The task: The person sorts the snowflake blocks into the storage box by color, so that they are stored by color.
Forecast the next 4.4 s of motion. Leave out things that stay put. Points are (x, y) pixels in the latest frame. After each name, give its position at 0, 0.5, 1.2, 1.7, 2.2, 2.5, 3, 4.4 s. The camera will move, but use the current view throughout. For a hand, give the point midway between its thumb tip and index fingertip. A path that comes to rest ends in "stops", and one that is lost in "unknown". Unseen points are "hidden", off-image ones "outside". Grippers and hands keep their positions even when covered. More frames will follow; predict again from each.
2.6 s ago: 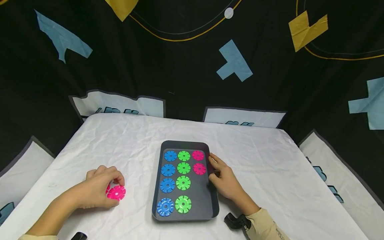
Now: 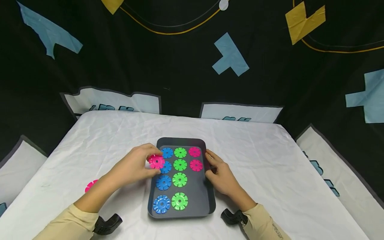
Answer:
pink snowflake block: (157, 162) (182, 159) (196, 176) (199, 178) stops
left hand: (158, 162) (184, 161) (196, 179) (197, 182) (197, 176) (191, 163) (152, 153) (95, 188)

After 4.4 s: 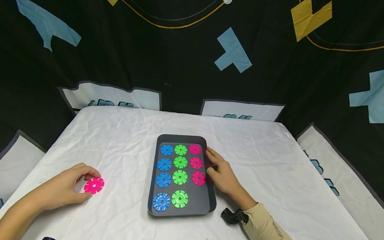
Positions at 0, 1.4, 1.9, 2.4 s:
pink snowflake block: (94, 185) (138, 169) (182, 165) (199, 190)
left hand: (94, 186) (137, 171) (180, 168) (195, 193)

